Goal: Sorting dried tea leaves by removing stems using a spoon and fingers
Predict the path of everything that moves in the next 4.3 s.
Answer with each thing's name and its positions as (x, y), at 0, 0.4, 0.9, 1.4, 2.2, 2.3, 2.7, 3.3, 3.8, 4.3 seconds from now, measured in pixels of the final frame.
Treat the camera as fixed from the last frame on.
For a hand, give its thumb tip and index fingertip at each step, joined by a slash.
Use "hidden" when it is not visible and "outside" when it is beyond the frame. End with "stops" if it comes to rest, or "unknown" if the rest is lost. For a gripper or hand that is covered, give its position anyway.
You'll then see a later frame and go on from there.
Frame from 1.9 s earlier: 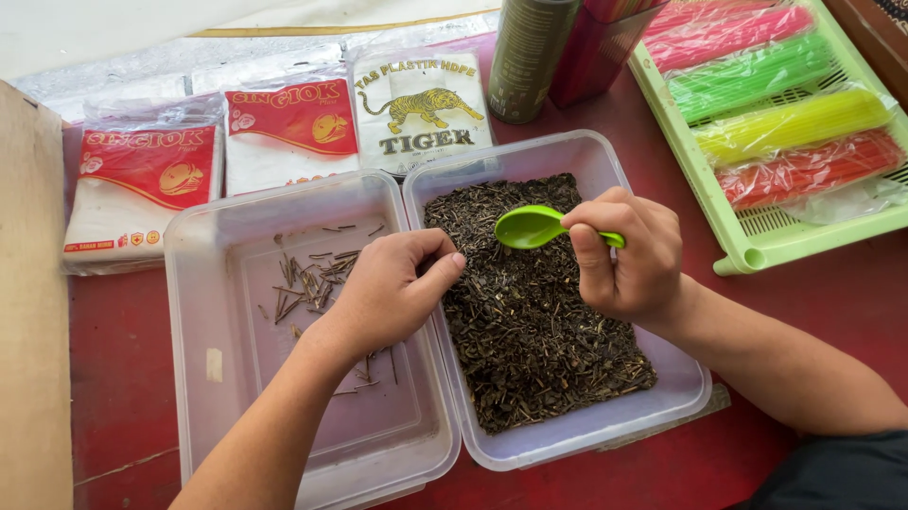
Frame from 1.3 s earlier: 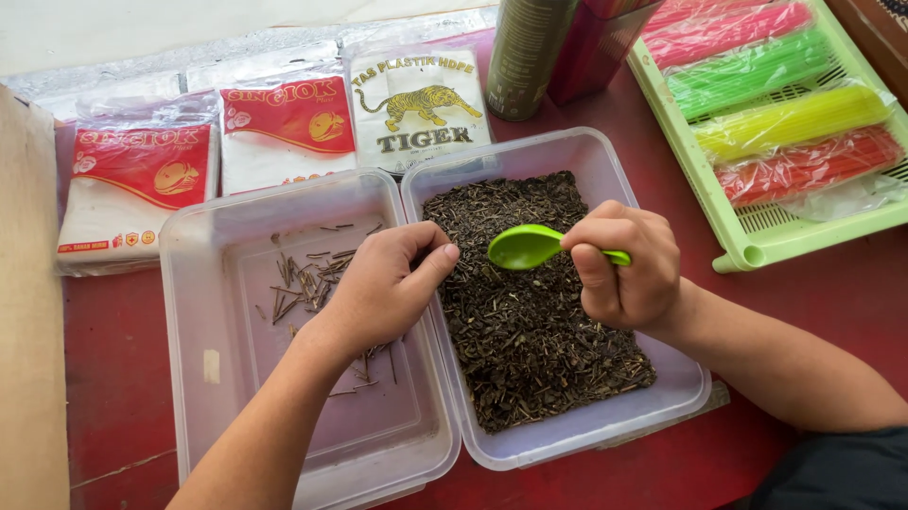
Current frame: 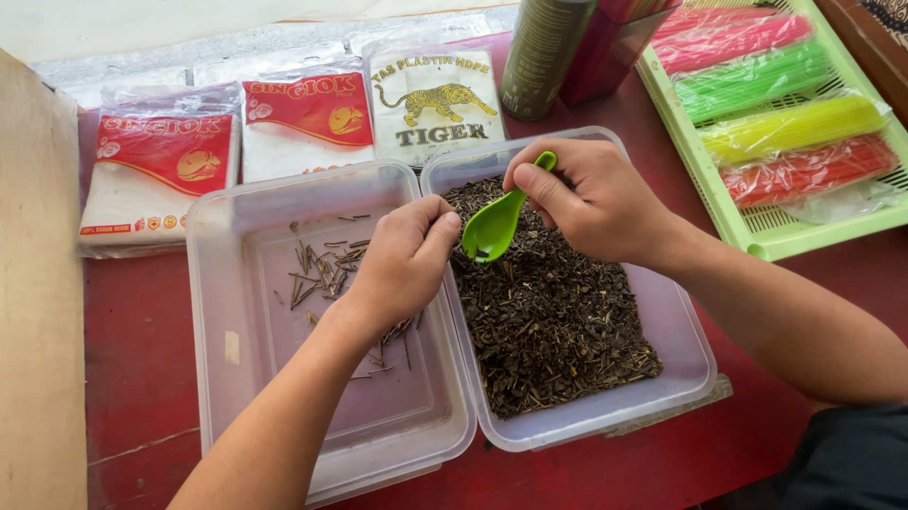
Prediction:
green plastic spoon: (501, 217) (518, 227) (556, 228) (549, 234) (558, 225) (558, 224) (561, 223) (561, 221) (556, 223) (549, 229)
thin dried tea stem: hidden hidden hidden hidden hidden hidden (494, 267) (434, 270) hidden hidden
left hand: (450, 213)/(458, 236) (465, 222)/(468, 242) (481, 253)/(478, 258) (479, 240)/(474, 263) (477, 262)/(483, 260) (479, 263)/(481, 263) (481, 272)/(476, 269) (422, 283)/(418, 302) (468, 269)/(436, 291) (506, 262)/(479, 266)
right hand: (520, 164)/(502, 186) (537, 159)/(524, 188) (603, 169)/(576, 187) (595, 179)/(572, 199) (617, 169)/(591, 187) (617, 170)/(591, 187) (618, 170)/(592, 187) (618, 166)/(592, 183) (610, 169)/(585, 185) (594, 187)/(572, 203)

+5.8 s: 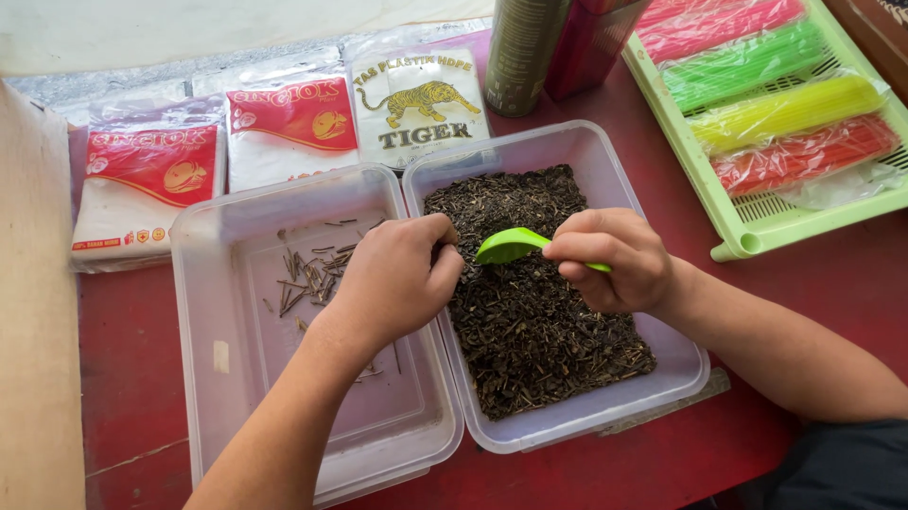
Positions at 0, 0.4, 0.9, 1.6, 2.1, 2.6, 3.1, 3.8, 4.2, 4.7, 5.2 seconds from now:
green plastic spoon: (524, 242) (530, 227) (513, 237) (532, 247) (531, 265) (518, 271) (524, 268) (527, 266) (528, 239) (543, 230) (556, 247)
right hand: (569, 268)/(547, 250) (577, 231)/(558, 221) (562, 217)/(547, 218) (574, 215)/(563, 225) (560, 251)/(543, 252) (560, 268)/(541, 263) (558, 231)/(541, 241) (557, 200)/(538, 221) (565, 223)/(551, 222) (590, 186)/(575, 203) (586, 212)/(576, 228)

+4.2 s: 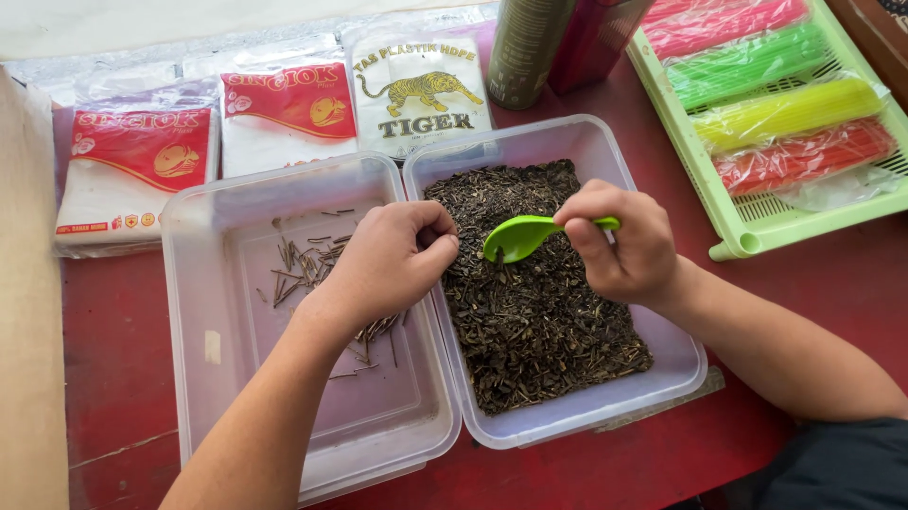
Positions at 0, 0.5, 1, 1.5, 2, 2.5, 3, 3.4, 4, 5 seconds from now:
green plastic spoon: (532, 232) (547, 224) (560, 241) (552, 253) (546, 260) (532, 261) (543, 247) (547, 235) (543, 245) (547, 222)
thin dried tea stem: hidden hidden hidden hidden hidden (496, 294) (505, 280) (507, 265) (504, 279) hidden
left hand: (448, 241)/(454, 251) (449, 241)/(453, 251) (450, 241)/(454, 251) (450, 241)/(454, 250) (451, 242)/(454, 250) (452, 241)/(455, 250) (448, 242)/(454, 251) (424, 259)/(430, 272) (486, 255)/(460, 274) (488, 260)/(475, 273)
right hand: (570, 217)/(555, 216) (596, 180)/(580, 197) (592, 206)/(580, 223) (582, 213)/(570, 229) (574, 198)/(565, 215) (556, 200)/(546, 220) (585, 178)/(566, 202) (598, 167)/(579, 190) (589, 185)/(568, 204) (608, 180)/(586, 193)

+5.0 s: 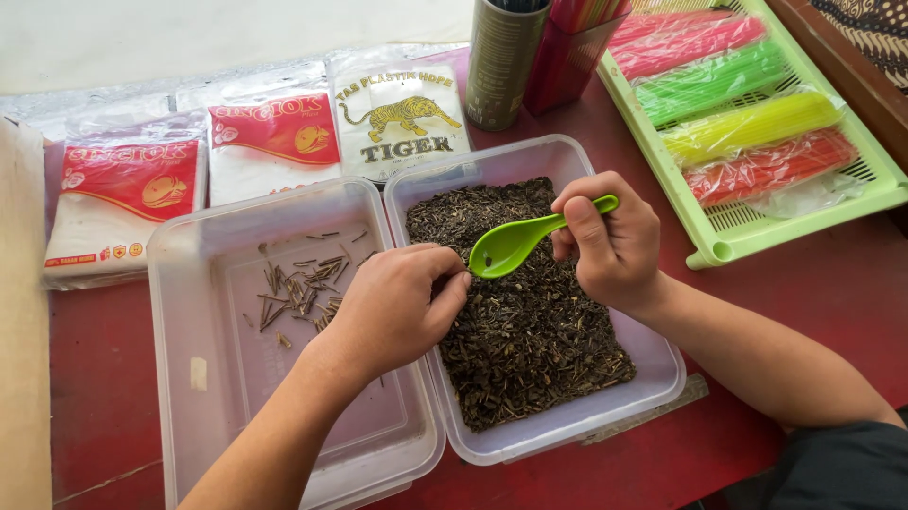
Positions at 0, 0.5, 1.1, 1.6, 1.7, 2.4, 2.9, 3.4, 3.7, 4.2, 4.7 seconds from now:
green plastic spoon: (521, 239) (522, 227) (525, 216) (520, 227) (523, 224) (524, 221) (522, 225) (523, 220) (519, 223) (517, 223) (514, 195)
left hand: (466, 278)/(455, 291) (462, 285)/(454, 281) (465, 267)/(470, 260) (461, 263)/(466, 259) (461, 264)/(469, 260) (458, 259)/(465, 256) (457, 261)/(464, 258) (447, 254)/(450, 257) (425, 261)/(428, 268) (442, 286)/(427, 282) (385, 300)/(369, 321)
right hand: (575, 197)/(557, 210) (578, 219)/(556, 217) (587, 255)/(563, 228) (587, 262)/(561, 239) (602, 262)/(572, 240) (604, 260)/(573, 237) (600, 258)/(568, 237) (601, 246)/(568, 227) (598, 241)/(567, 225) (591, 235)/(561, 221) (586, 188)/(553, 183)

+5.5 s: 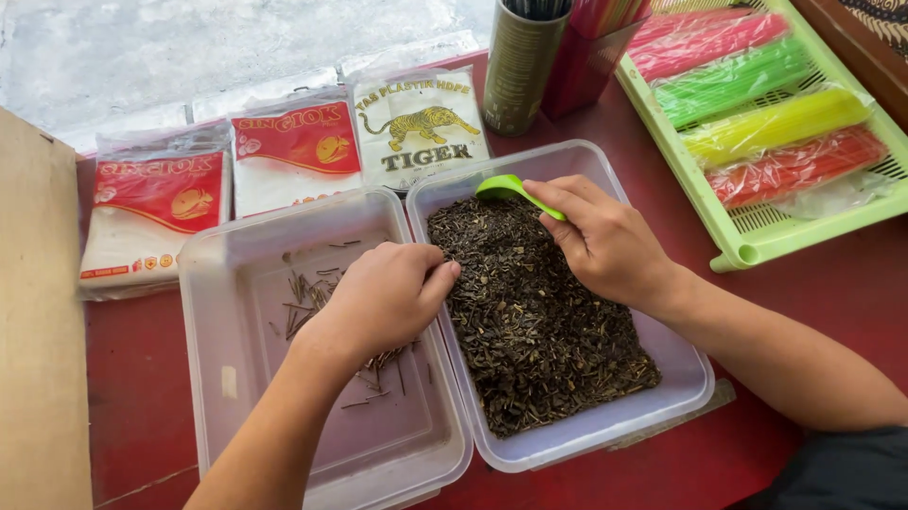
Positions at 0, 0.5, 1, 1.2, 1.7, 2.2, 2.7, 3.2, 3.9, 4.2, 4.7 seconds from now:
green plastic spoon: (516, 190) (535, 207) (525, 275) (523, 283) (538, 274) (531, 280) (527, 278) (532, 265) (525, 262) stops
left hand: (455, 266)/(432, 293) (449, 254)/(431, 284) (464, 304)/(427, 300) (469, 315)/(426, 298) (474, 315)/(430, 298) (479, 317)/(432, 299) (487, 310)/(433, 297) (499, 282)/(433, 297) (492, 289)/(435, 298) (490, 289)/(437, 296) (474, 291)/(464, 298)
right hand: (544, 210)/(521, 184) (565, 230)/(548, 212) (573, 290)/(549, 275) (564, 282)/(541, 275) (577, 241)/(561, 249) (558, 230)/(541, 245) (556, 228)/(539, 245) (572, 213)/(555, 229) stops

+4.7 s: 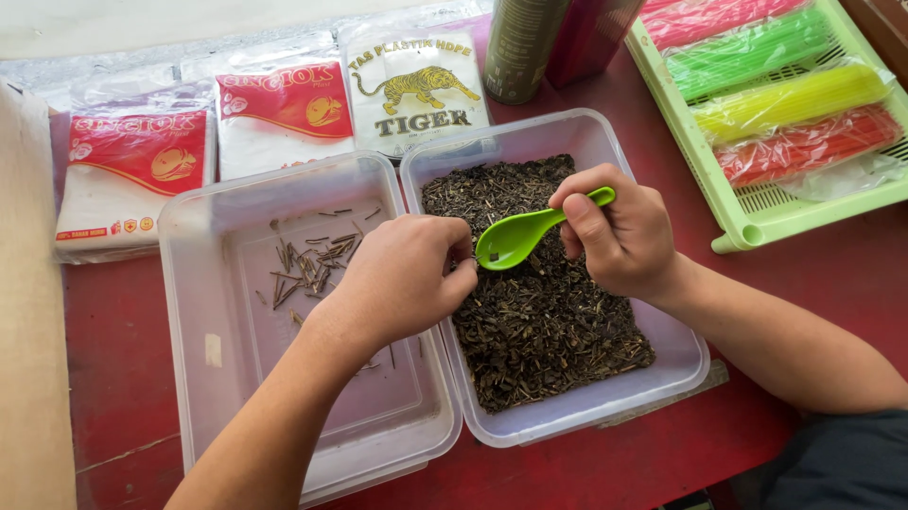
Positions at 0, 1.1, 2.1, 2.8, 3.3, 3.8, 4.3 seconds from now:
green plastic spoon: (525, 232) (526, 231) (532, 292) (542, 246) (532, 268) (550, 248) (524, 273)
left hand: (470, 265)/(459, 273) (455, 259)/(452, 267) (453, 271)/(447, 277) stops
right hand: (576, 192)/(556, 204) (561, 255)/(540, 236) (560, 291)/(532, 285) (575, 261)/(555, 245) (564, 305)/(541, 288) (586, 280)/(569, 257) (576, 292)/(550, 277)

